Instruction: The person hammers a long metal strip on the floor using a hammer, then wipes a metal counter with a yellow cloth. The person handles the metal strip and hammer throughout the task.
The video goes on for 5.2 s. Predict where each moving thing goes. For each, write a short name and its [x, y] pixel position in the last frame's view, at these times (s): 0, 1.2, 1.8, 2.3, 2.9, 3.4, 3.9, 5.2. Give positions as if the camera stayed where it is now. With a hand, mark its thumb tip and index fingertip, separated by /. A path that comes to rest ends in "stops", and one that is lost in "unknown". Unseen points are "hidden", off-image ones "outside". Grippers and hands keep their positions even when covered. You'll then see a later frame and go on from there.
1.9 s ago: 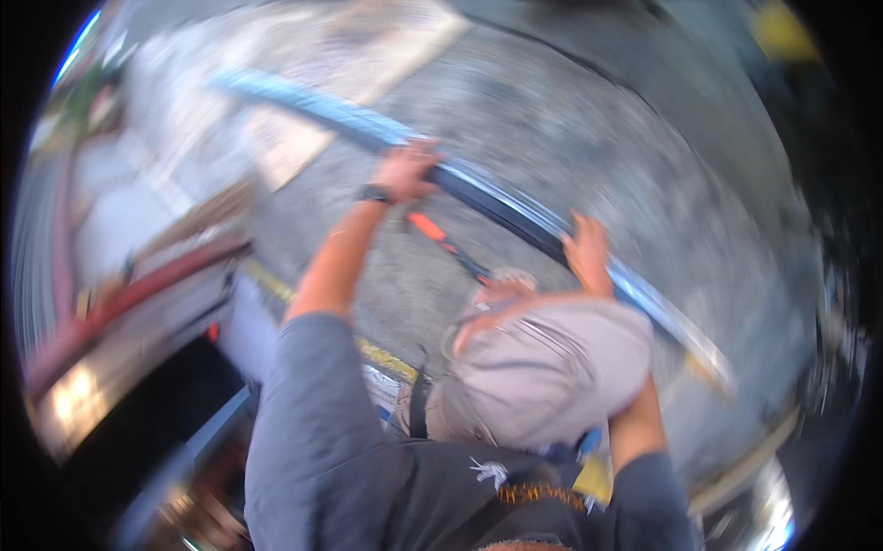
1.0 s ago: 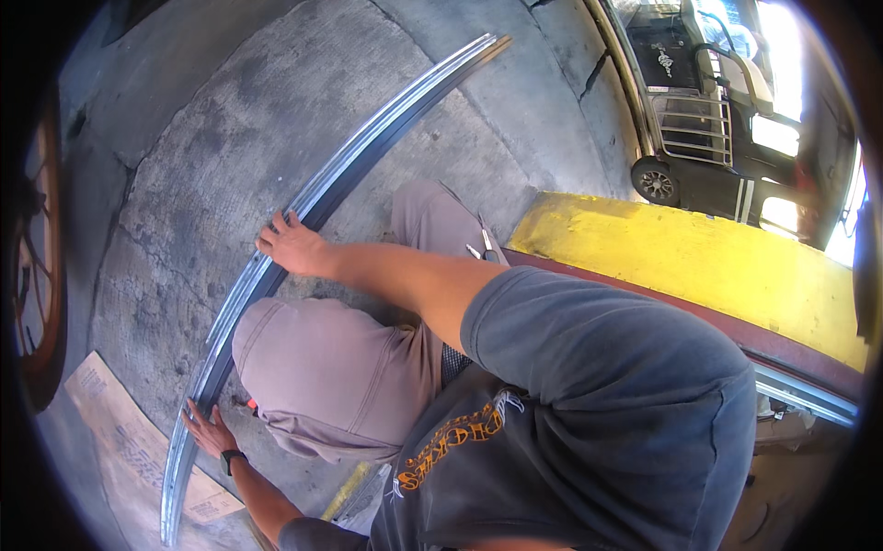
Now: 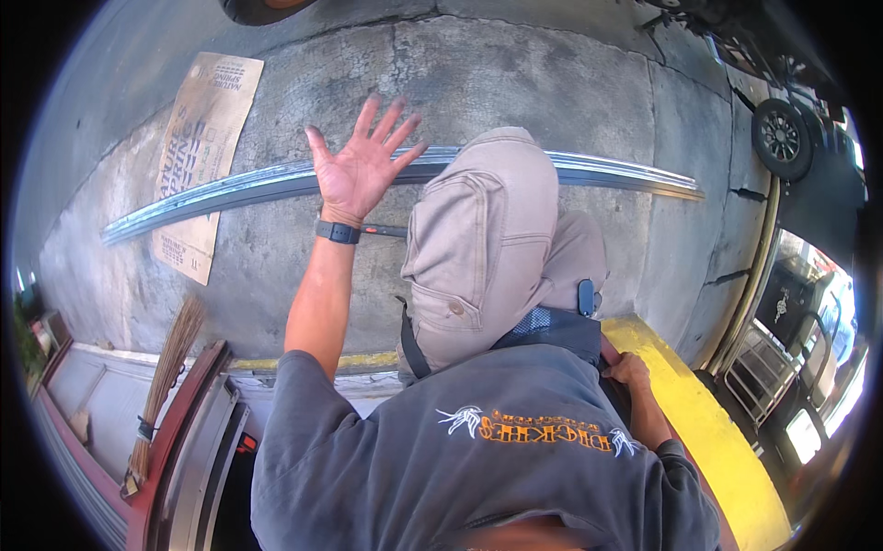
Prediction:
long metal strips: [407, 167] [407, 167] [407, 167] [407, 167] [407, 167] [407, 167] [407, 167] [120, 238]
left hand: [313, 123]/[385, 99] [454, 477]/[420, 465] [445, 449]/[448, 435] [308, 452]/[315, 449] [97, 377]/[112, 382] [99, 272]/[111, 272] [123, 236]/[132, 240] [122, 226]/[132, 234]
right hand: [603, 377]/[621, 366] [724, 295]/[716, 279] [481, 176]/[489, 139] [87, 138]/[112, 106] [67, 181]/[74, 172] [97, 212]/[103, 205] [121, 215]/[127, 203] [125, 220]/[128, 205]

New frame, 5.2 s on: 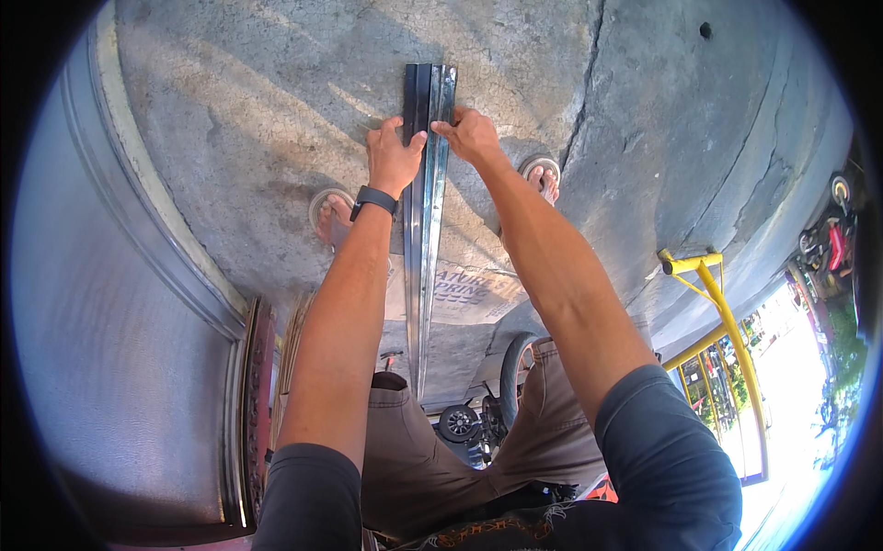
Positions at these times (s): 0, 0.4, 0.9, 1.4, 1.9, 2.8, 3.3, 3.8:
left hand: [424, 135]/[395, 121] [419, 134]/[398, 123] [417, 137]/[396, 125] [421, 140]/[395, 125] [402, 150]/[371, 132] [533, 407]/[524, 404] [550, 419]/[548, 408] [526, 447]/[526, 436]
right hand: [431, 126]/[454, 126] [428, 126]/[451, 121] [428, 127]/[452, 122] [430, 125]/[452, 119] [447, 156]/[479, 131] [725, 296]/[725, 281] [672, 338]/[674, 314] [434, 468]/[422, 452]

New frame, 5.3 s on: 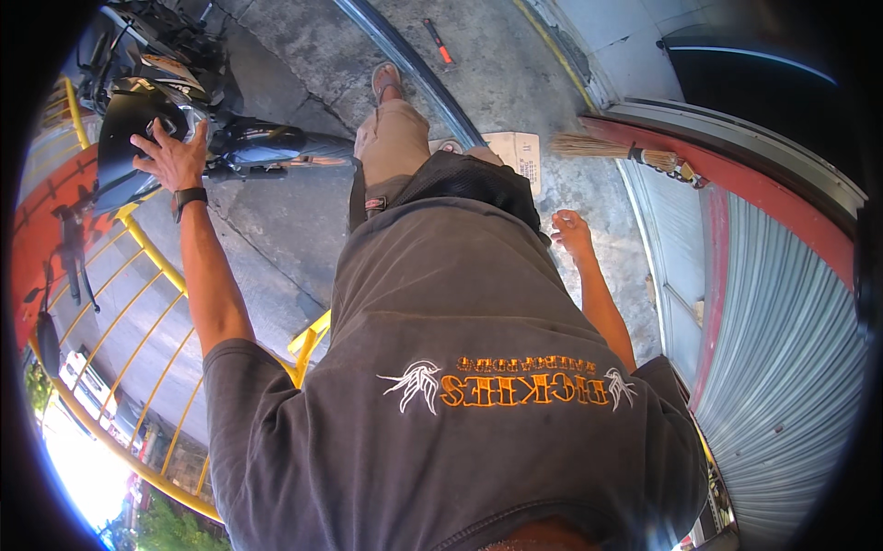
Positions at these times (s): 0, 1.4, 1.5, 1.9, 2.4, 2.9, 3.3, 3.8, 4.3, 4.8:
left hand: [202, 123]/[156, 117] [198, 118]/[144, 111] [197, 115]/[142, 110] [218, 121]/[165, 98] [396, 240]/[389, 201] [503, 299]/[513, 268] [514, 307]/[526, 279] [525, 318]/[532, 304] stops
right hand: [553, 216]/[557, 214] [509, 275]/[513, 276] [501, 293]/[504, 294] [472, 346]/[479, 344] [493, 377]/[491, 375] [481, 392]/[476, 390] [492, 378]/[488, 376] [531, 289]/[538, 284] [533, 271]/[541, 267] [535, 273]/[542, 267]

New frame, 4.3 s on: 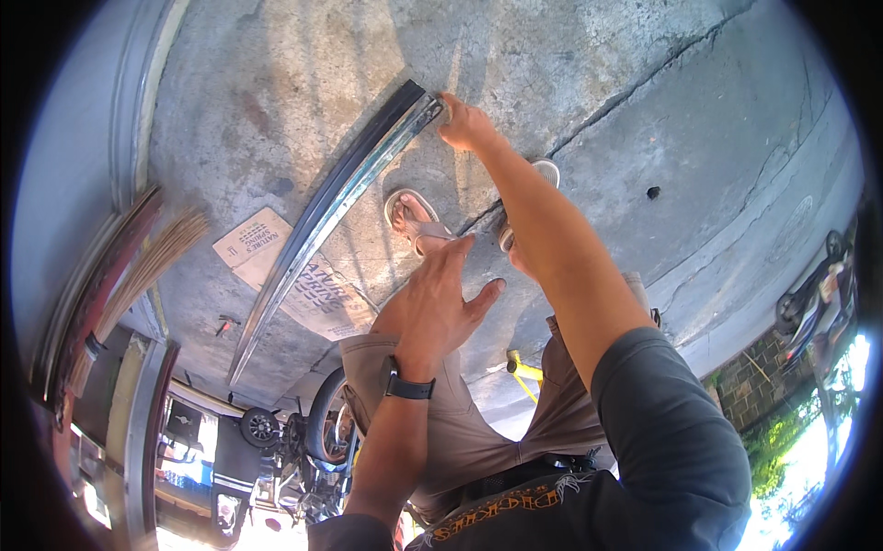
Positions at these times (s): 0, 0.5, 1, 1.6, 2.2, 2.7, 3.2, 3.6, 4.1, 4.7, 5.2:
left hand: [491, 284]/[471, 247] [488, 283]/[459, 235] [494, 281]/[460, 229] [497, 280]/[457, 225] [432, 335]/[365, 298] [454, 415]/[433, 416] [364, 508]/[340, 488] outside/[279, 550] [312, 493]/[309, 488] [259, 488]/[257, 481] [224, 468]/[223, 463]
right hand: [446, 129]/[444, 93] [447, 128]/[438, 95] [446, 125]/[432, 94] [430, 122]/[431, 90] [685, 274]/[695, 240] [754, 278]/[756, 246] [618, 414]/[632, 363] [384, 460]/[377, 408] [183, 464]/[159, 435] [207, 477]/[187, 451] [117, 416]/[105, 393]

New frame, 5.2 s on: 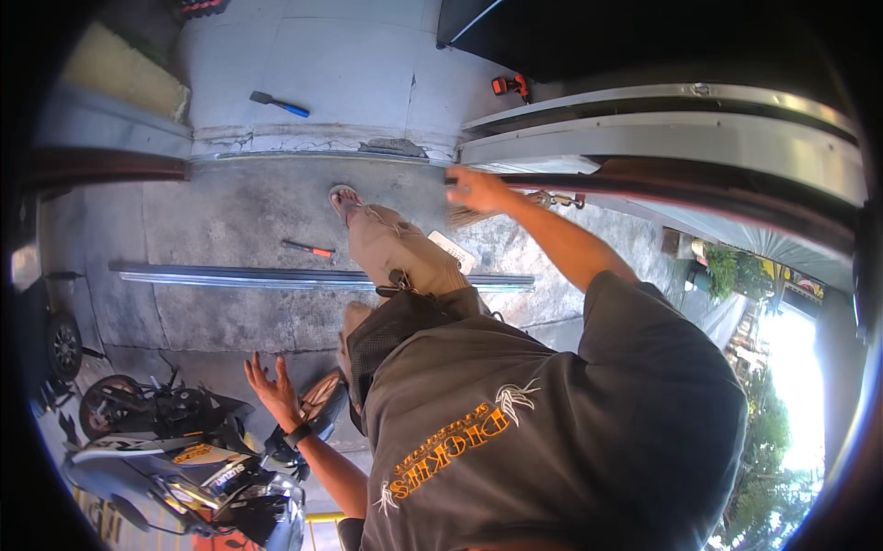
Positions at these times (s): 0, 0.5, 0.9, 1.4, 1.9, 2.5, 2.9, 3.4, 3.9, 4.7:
left hand: [278, 355]/[254, 347] [236, 249]/[217, 243] [240, 157]/[219, 148] outside outside outside outside outside unknown
right hand: [457, 199]/[458, 177] [517, 106]/[528, 97] [463, 32]/[479, 19] outside outside outside outside outside outside outside

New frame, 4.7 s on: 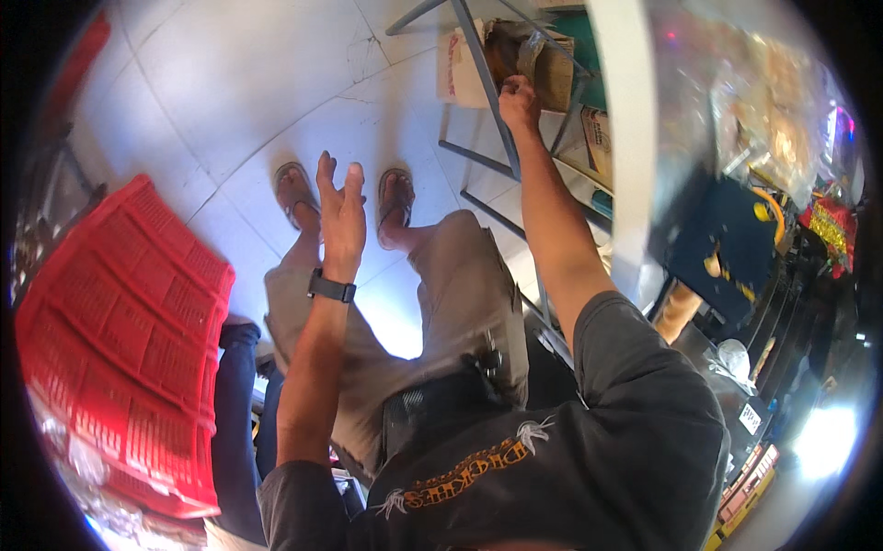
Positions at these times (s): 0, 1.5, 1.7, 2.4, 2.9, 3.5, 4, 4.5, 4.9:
round yellow cloth: hidden hidden hidden [511, 81] [463, 219] [661, 364] [646, 350] stops
pink and yellow cloth: hidden hidden hidden hidden hidden [638, 434] [645, 413] [645, 418] [653, 413]
left hand: [353, 171]/[323, 159] [371, 161]/[338, 138] [372, 159]/[338, 135] [365, 135]/[379, 132] [508, 208]/[544, 213] [670, 423]/[662, 400] [678, 422]/[656, 426] [665, 426]/[651, 423] [675, 446]/[672, 418]
right hand: [505, 83]/[505, 83] [512, 69]/[516, 70] [527, 69]/[529, 69] [533, 97]/[530, 98] [554, 289]/[586, 253] [672, 414]/[674, 400] [668, 407]/[666, 394] [660, 418]/[654, 405] [667, 414]/[662, 401]

